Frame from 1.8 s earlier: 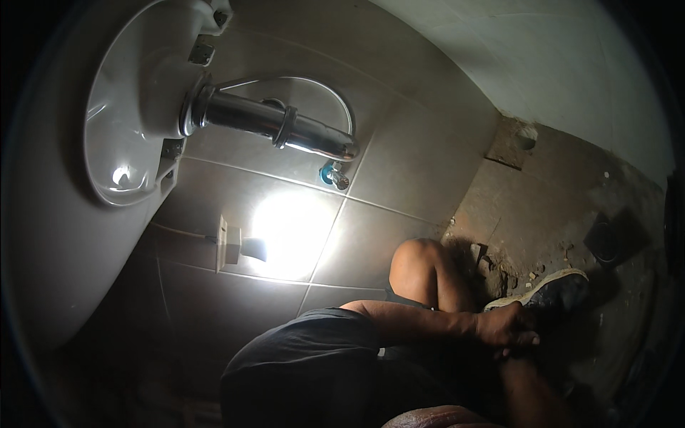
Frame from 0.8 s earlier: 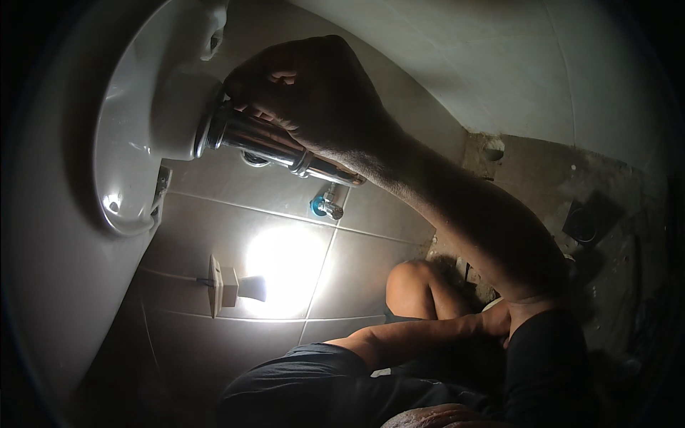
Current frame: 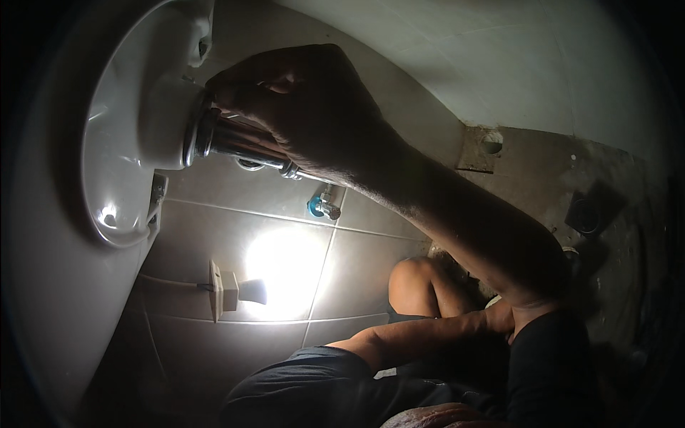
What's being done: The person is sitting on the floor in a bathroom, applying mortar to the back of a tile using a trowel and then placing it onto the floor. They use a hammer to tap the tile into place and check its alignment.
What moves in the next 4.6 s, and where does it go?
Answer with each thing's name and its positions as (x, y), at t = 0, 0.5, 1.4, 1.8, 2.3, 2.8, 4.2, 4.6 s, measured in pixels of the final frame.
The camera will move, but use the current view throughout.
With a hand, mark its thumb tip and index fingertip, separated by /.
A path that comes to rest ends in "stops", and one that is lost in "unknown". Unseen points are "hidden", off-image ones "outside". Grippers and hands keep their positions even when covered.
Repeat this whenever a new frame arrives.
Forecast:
left hand: (534, 322)/(535, 320) (532, 317)/(535, 313) (542, 304)/(532, 317) (546, 304)/(542, 306) (581, 287)/(587, 276) (577, 289)/(580, 283) (567, 285)/(571, 277) (564, 277)/(568, 270)
right hand: (221, 95)/(222, 91) (530, 126)/(527, 124) (626, 174)/(625, 178) (643, 333)/(644, 334) unknown

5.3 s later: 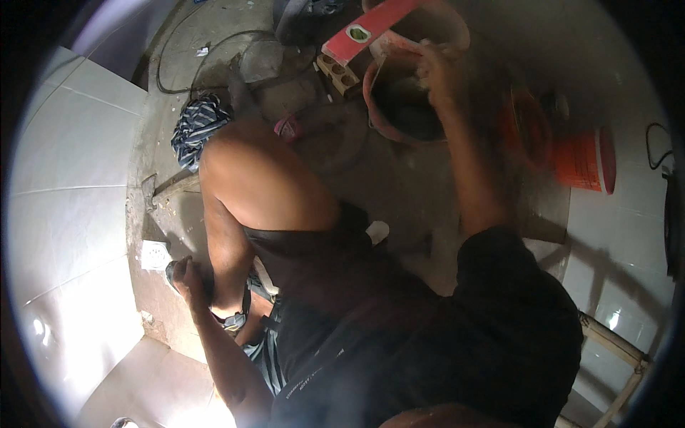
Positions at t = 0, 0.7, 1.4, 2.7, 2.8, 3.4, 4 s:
red mortar bucket with wire handle: (410, 96) (410, 96) (410, 96) (381, 144) (373, 138) (380, 145) (379, 140)
wooden-handled trowel: (422, 79) (416, 84) (413, 103) (395, 131) (374, 122) (390, 129) (382, 138)
left hand: (190, 263)/(190, 258) (190, 261)/(190, 256) (181, 263)/(186, 261) (347, 174)/(332, 135) (344, 173)/(330, 134) (345, 175)/(331, 135) (349, 173)/(332, 139)
right hand: (430, 46)/(428, 55) (435, 46)/(429, 57) (408, 58)/(415, 69) (388, 82)/(397, 101) (382, 80)/(390, 99) (383, 82)/(395, 96) (374, 100)/(385, 112)

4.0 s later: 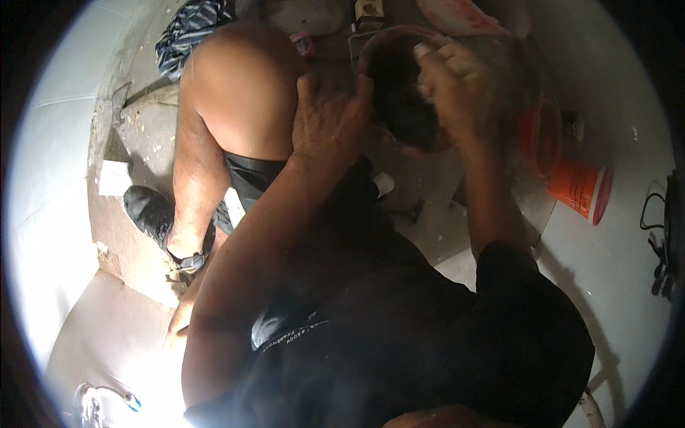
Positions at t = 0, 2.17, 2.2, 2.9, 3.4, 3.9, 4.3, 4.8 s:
wooden-handled trowel: (423, 91) (419, 79) (420, 78) (413, 76) (417, 69) (423, 83) (446, 72) (444, 89)
left hand: (367, 116)/(359, 73) (372, 116)/(361, 88) (373, 116)/(362, 88) (374, 116)/(364, 84) (379, 124)/(364, 87) (381, 122)/(364, 86) (383, 124)/(369, 91) (384, 123)/(371, 88)
right hand: (430, 47)/(435, 65) (420, 44)/(430, 61) (429, 41)/(437, 59) (419, 44)/(429, 63) (421, 30)/(428, 53) (411, 33)/(424, 52) (475, 28)/(472, 45) (461, 76)/(464, 94)

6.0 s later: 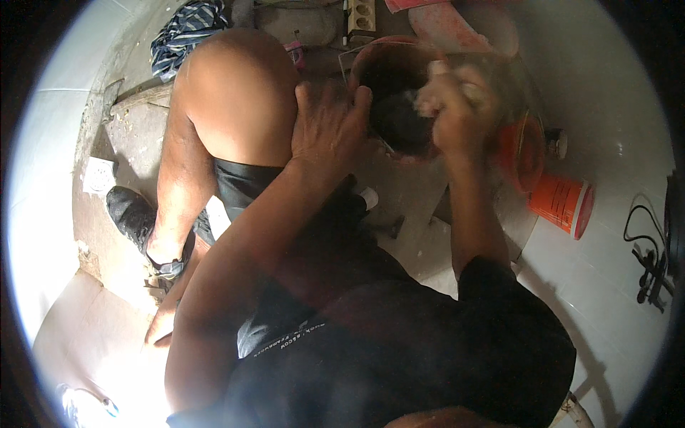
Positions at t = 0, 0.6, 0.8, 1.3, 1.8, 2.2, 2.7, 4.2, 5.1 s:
red mortar bucket with wire handle: (402, 100) (403, 102) (403, 104) (403, 102) (406, 96) (412, 97) (406, 95) (413, 82) (414, 88)
wooden-handled trowel: (412, 101) (414, 97) (415, 100) (429, 96) (421, 88) (425, 93) (421, 90) (451, 83) (442, 78)
left hand: (367, 131)/(357, 98) (368, 132)/(359, 100) (365, 128)/(358, 100) (368, 134)/(357, 96) (367, 131)/(357, 94) (370, 135)/(358, 92) (371, 135)/(360, 96) (390, 134)/(362, 62) (388, 138)/(358, 62)
right hand: (417, 69)/(428, 88) (424, 55)/(430, 74) (434, 58)/(437, 78) (435, 56)/(440, 72) (433, 49)/(442, 69) (441, 41)/(441, 63) (450, 53)/(450, 70) (501, 73)/(504, 92) (479, 53)/(472, 67)

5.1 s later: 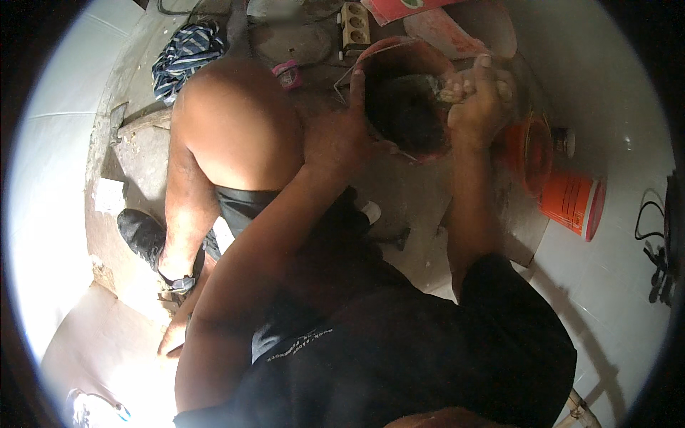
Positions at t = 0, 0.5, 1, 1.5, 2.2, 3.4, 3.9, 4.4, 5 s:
wooden-handled trowel: (432, 87) (448, 82) hidden hidden hidden hidden hidden hidden hidden
L-shaped cut tile: hidden hidden hidden hidden (135, 281) (116, 275) stops
left hand: (386, 149)/(350, 75) (320, 184)/(332, 143) (243, 294)/(252, 277) (172, 284)/(179, 274) (120, 296)/(125, 287) (128, 288)/(139, 291) (128, 285)/(140, 291) (129, 276)/(119, 280) (128, 274)/(118, 272)
right hand: (471, 56)/(465, 71) (487, 5)/(502, 5) unknown

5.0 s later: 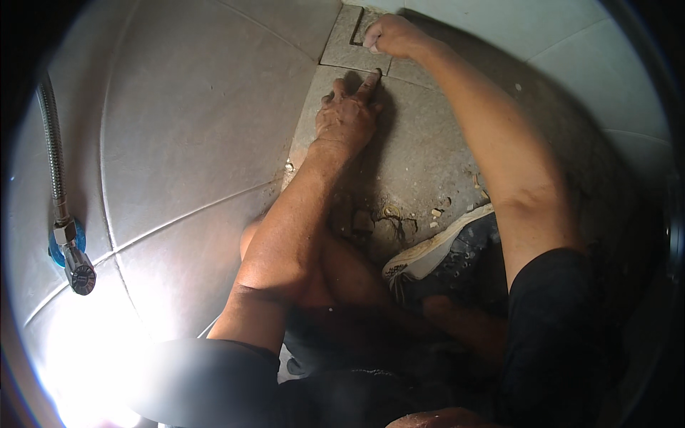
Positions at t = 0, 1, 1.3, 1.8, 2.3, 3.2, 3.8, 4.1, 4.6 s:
left hand: (377, 105)/(375, 76) (378, 108)/(375, 77) (379, 109)/(375, 74) (377, 108)/(374, 74) (376, 107)/(363, 71) (363, 100)/(346, 73) (364, 104)/(355, 69) stops

